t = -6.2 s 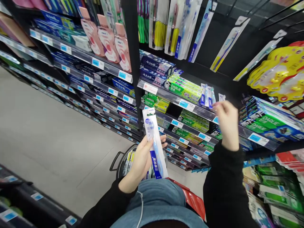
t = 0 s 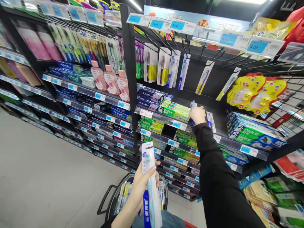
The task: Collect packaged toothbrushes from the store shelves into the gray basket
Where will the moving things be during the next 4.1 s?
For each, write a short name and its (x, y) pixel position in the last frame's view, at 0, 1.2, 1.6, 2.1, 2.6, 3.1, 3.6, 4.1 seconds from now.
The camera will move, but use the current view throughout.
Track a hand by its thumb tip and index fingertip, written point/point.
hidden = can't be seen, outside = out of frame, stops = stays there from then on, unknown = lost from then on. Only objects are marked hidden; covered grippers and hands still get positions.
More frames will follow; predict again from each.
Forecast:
small bunch of toothbrush packs with a mint-green brush: (151, 186) (148, 186) (154, 184) (153, 182) (154, 183) (157, 187) (160, 188) (155, 182)
white toothbrush pack with blue label: (211, 122) (209, 122) hidden hidden hidden (219, 119) (221, 121) (220, 128)
left hand: (158, 165)/(155, 161) (156, 168)/(154, 164) (162, 168)/(159, 164) (161, 164)/(158, 161) (161, 164)/(158, 161) (163, 163)/(162, 163) (165, 164)/(164, 164) (159, 165)/(156, 161)
right hand: (192, 110)/(195, 110) (204, 112)/(205, 113) (205, 116)/(208, 114) (201, 114)/(202, 115) (205, 119)/(204, 117) (207, 120)/(206, 117) (218, 126)/(218, 126) (191, 147)/(191, 150)

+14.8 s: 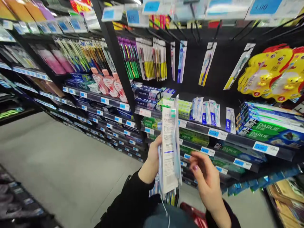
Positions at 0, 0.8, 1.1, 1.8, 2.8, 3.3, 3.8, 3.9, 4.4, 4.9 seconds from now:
bunch of blue-and-white toothbrush packs: (170, 148) (131, 189) (118, 193) (129, 179) (158, 174) (157, 178) (156, 182) (152, 177) (137, 175) (150, 179)
mint-green toothbrush pack: hidden (157, 169) (199, 144) (207, 109) (205, 112) stops
pink toothbrush pack: hidden hidden hidden hidden (182, 160) (232, 127) (214, 98) (198, 92) (185, 94) (162, 102)
left hand: (167, 136)/(170, 132) (131, 181)/(140, 170) (119, 189)/(129, 173) (130, 174)/(134, 162) (160, 161)/(160, 154) (160, 165)/(159, 157) (157, 168)/(155, 161) (153, 167)/(151, 160) (140, 169)/(136, 165) (148, 164)/(146, 159)
right hand: (193, 168)/(190, 159) (156, 179)/(156, 175) (202, 149)/(201, 148) (204, 110)/(210, 109) (183, 167)/(181, 161) (233, 134)/(237, 127) (215, 97)/(214, 99) (200, 94)/(200, 94) (180, 93)/(183, 95) (161, 102)/(164, 101)

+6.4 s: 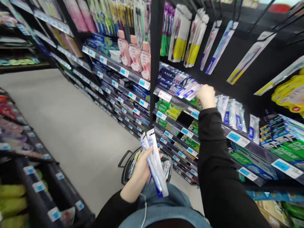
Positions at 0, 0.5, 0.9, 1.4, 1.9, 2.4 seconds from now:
bunch of blue-and-white toothbrush packs: (155, 163) (162, 155) (171, 155) (170, 156) (168, 161) (172, 140)
light-blue toothbrush pack: hidden (165, 142) (234, 135) (246, 108) (221, 103) (224, 100)
left hand: (154, 147)/(154, 146) (163, 142)/(161, 140) (174, 142)/(173, 138) (174, 145)/(172, 139) (172, 149)/(171, 142) (174, 134)/(174, 132)
right hand: (202, 92)/(203, 91) (166, 161)/(166, 169) (234, 144)/(227, 144) (254, 111)/(250, 107) (228, 99)/(226, 99) (178, 161)/(177, 143)

